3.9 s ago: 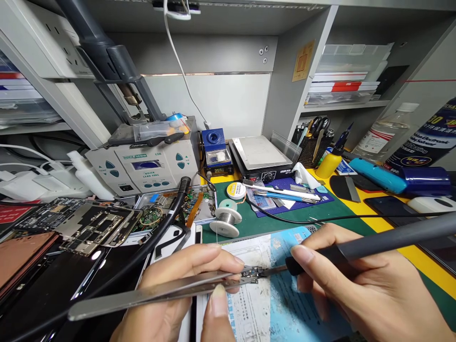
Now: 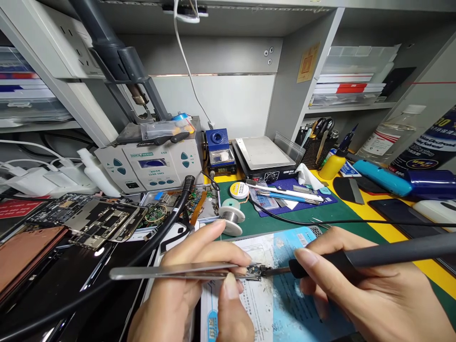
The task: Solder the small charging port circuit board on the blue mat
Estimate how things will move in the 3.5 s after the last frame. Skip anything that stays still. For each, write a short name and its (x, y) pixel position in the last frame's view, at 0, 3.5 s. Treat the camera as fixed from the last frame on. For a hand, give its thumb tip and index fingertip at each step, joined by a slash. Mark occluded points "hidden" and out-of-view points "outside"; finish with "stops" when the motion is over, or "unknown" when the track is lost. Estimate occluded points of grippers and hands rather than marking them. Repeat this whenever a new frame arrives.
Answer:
metal tweezers: (182, 272) (172, 270)
dark gray soldering iron: (356, 258) (349, 250)
right hand: (295, 249)/(311, 290) (293, 245)/(304, 273)

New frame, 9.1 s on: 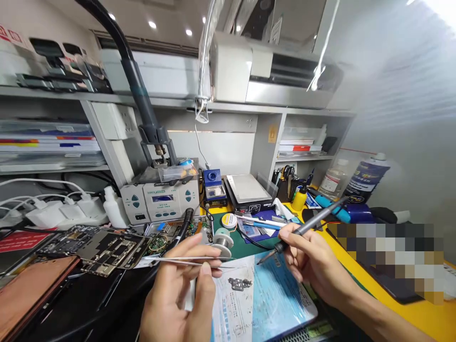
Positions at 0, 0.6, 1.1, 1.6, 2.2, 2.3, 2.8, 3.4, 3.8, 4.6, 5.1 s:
metal tweezers: hidden (182, 245) (185, 244) (178, 242) (148, 235) (149, 232) (145, 232) (152, 233) (141, 234) (157, 245) (163, 246)
dark gray soldering iron: (303, 229) (290, 221) (291, 221) (299, 218) (249, 174) (236, 166) (220, 169) (228, 192) (226, 192) (214, 178) (214, 178)
right hand: (277, 228)/(286, 243) (273, 218)/(268, 223) (279, 216)/(276, 226) (285, 212)/(278, 218) (238, 172)/(239, 173) (223, 166)/(226, 166) (206, 171)/(210, 170) (217, 200)/(220, 199) (224, 216)/(226, 212) (284, 203)/(285, 199) (276, 208)/(278, 203)

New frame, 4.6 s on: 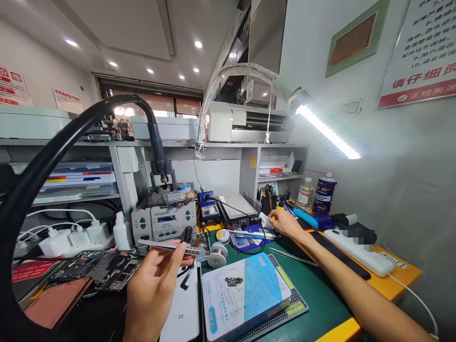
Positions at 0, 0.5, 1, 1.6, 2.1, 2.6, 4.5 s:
metal tweezers: (173, 248) (177, 249) (186, 251) (183, 255) (181, 255) (156, 244) (175, 250)
white cleaning cloth: (265, 220) (267, 224) (269, 210) (224, 294) (226, 304) (234, 288) (274, 217)
left hand: (187, 243)/(179, 244) (189, 244)/(181, 246) (183, 242)/(185, 245) (186, 247)/(185, 249) (187, 247)/(187, 252) (163, 239)/(161, 242) (186, 248)/(175, 246)
right hand: (267, 216)/(268, 213) (262, 222)/(263, 217) (264, 208)/(266, 212) (218, 269)/(231, 270) (221, 271)/(226, 283) (227, 264)/(236, 271) (268, 202)/(268, 205)

